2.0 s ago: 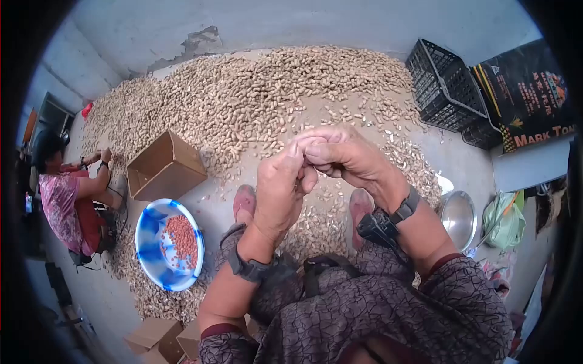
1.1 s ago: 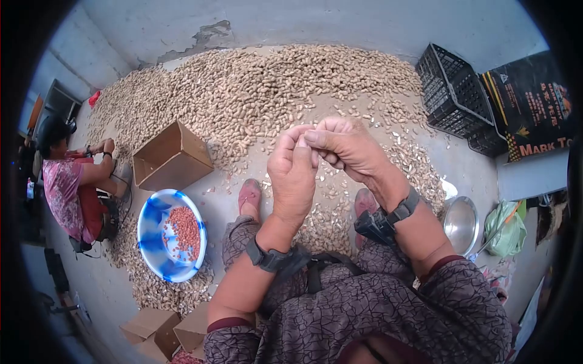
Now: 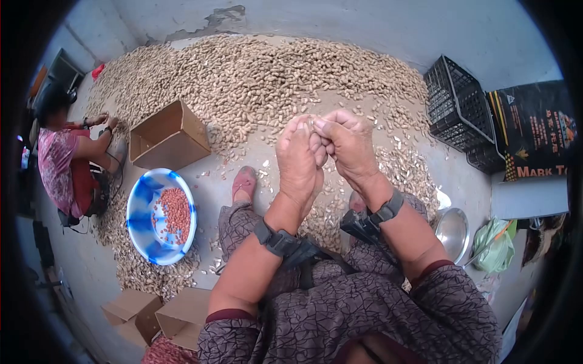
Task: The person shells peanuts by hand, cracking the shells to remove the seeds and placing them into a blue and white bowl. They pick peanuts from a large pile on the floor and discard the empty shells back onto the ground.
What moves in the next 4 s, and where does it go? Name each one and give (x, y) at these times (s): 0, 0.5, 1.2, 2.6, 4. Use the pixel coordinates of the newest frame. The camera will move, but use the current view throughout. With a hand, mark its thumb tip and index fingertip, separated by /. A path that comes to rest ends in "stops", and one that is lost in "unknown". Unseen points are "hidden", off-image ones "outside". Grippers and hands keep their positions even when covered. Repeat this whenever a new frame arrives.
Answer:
tan peanut pod: (312, 121) (325, 122) (313, 123) (321, 123) (325, 137)
left hand: (305, 121)/(314, 119) (321, 113)/(324, 120) (302, 115)/(320, 122) (318, 123)/(325, 116) (318, 121)/(330, 128)
right hand: (320, 119)/(319, 131) (330, 117)/(328, 128) (321, 129)/(318, 128) (335, 118)/(329, 125) (335, 132)/(332, 133)

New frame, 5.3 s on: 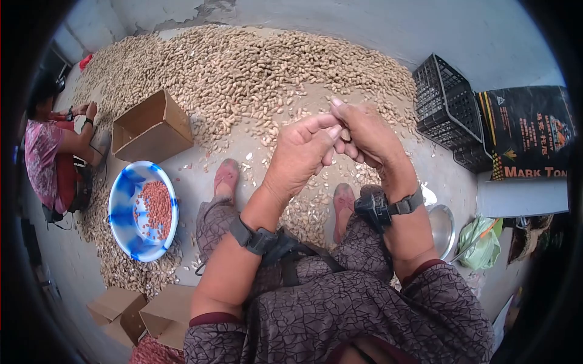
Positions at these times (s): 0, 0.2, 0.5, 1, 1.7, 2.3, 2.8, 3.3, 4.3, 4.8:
tan peanut pod: (345, 135) (339, 135) (319, 120) (316, 119) (320, 116) (317, 116) (307, 111) (296, 116) (298, 118) hidden
left hand: (337, 129)/(344, 125) (340, 135)/(346, 130) (315, 114)/(327, 122) (310, 115)/(324, 114) (305, 106)/(340, 118) (303, 107)/(330, 114) (305, 112)/(319, 111) (290, 114)/(307, 113) (286, 107)/(302, 116) (328, 129)/(335, 136)
right hand: (336, 102)/(329, 129) (334, 104)/(331, 132) (331, 114)/(322, 125) (324, 119)/(321, 114) (323, 117)/(310, 121) (308, 120)/(309, 128) (313, 108)/(317, 123) (300, 116)/(301, 125) (302, 126)/(305, 129) (341, 87)/(338, 119)

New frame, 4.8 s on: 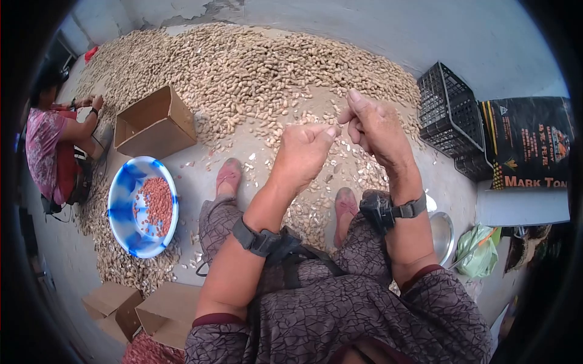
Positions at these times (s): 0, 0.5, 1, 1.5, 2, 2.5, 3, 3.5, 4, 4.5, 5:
tan peanut pod: hidden (354, 134) (335, 117) (332, 118) (323, 117) (312, 119) (322, 118) (326, 118) (322, 118) (317, 116) (320, 126)
left hand: (338, 133)/(343, 140) (350, 136)/(357, 127) (337, 123)/(332, 118) (325, 117)/(328, 122) (322, 117)/(331, 126) (305, 116)/(321, 125) (311, 110)/(321, 122) (318, 116)/(328, 122) (313, 118)/(321, 116) (314, 118)/(322, 108) (306, 114)/(328, 119)
right hand: (353, 92)/(348, 124) (356, 90)/(333, 120) (346, 107)/(344, 122) (341, 108)/(338, 118) (331, 115)/(331, 121) (323, 119)/(322, 127) (333, 111)/(328, 118) (336, 116)/(332, 119) (355, 110)/(341, 114) (326, 115)/(325, 121) (333, 120)/(336, 130)

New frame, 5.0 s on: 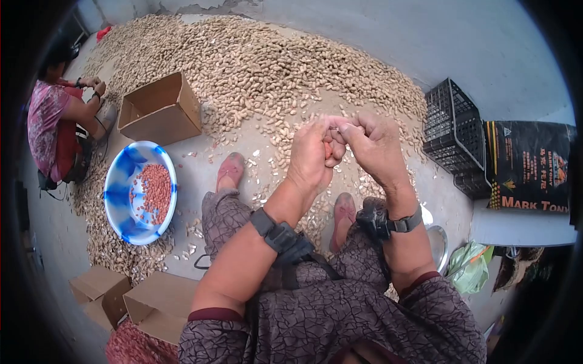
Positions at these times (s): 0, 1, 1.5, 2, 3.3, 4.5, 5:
left hand: (322, 116)/(343, 123) (328, 120)/(337, 125) (336, 121)/(345, 121) (349, 131)/(350, 128) (347, 128)/(352, 144) (341, 116)/(346, 136) (348, 126)/(353, 143)
right hand: (351, 124)/(352, 134) (347, 121)/(348, 130) (353, 115)/(346, 135) (358, 113)/(350, 135) (356, 135)/(353, 136) (352, 131)/(351, 136) (359, 139)/(361, 142)

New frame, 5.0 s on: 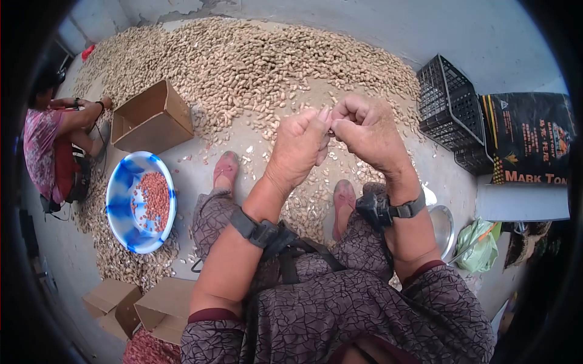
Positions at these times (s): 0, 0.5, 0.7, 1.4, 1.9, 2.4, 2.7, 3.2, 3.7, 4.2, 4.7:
tan peanut pod: (330, 125) (333, 127) (329, 121) (325, 113) hidden hidden hidden hidden hidden hidden hidden
plump tan peanut pod: hidden hidden hidden hidden hidden (345, 129) (327, 124) (313, 122) (308, 123) (322, 106) (342, 102)
left hand: (326, 110)/(334, 128) (322, 108)/(336, 127) (320, 108)/(331, 125) (314, 105)/(325, 121) (327, 116)/(341, 121) (335, 127)/(342, 126) (319, 114)/(327, 120) (282, 104)/(293, 111) (106, 146)/(117, 149) (241, 89)/(249, 67) (334, 106)/(338, 93)
right hand: (339, 122)/(342, 126) (344, 124)/(346, 128) (344, 121)/(345, 126) (344, 113)/(341, 117) (357, 84)/(342, 117) (355, 82)/(334, 114) (328, 109)/(325, 117) (317, 114)/(308, 118) (314, 113)/(308, 120) (337, 91)/(320, 105) (358, 90)/(333, 87)

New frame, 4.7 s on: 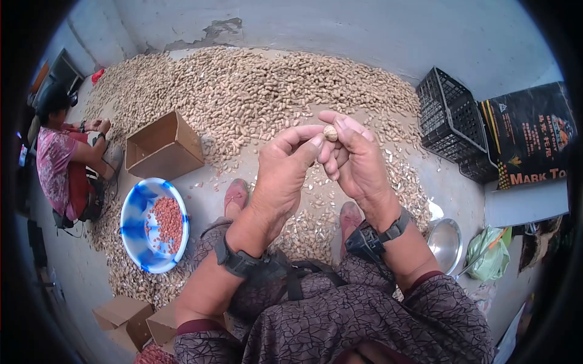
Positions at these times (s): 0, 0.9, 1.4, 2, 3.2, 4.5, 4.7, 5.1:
plump tan peanut pod: (331, 133) (312, 146) (315, 149) (303, 163) (281, 150) hidden hidden (298, 135)
left hand: (321, 138)/(326, 125) (309, 152)/(321, 139) (308, 167)/(325, 148) (299, 182)/(319, 171) (278, 152)/(289, 160) (305, 155)/(303, 160) (308, 150)/(305, 157) (289, 134)/(299, 136)
right hand: (344, 121)/(322, 120) (302, 154)/(295, 143) (305, 155)/(297, 152) (296, 163)/(287, 159) (288, 143)/(288, 159) (313, 153)/(304, 158) (312, 161)/(303, 161) (306, 146)/(302, 151)

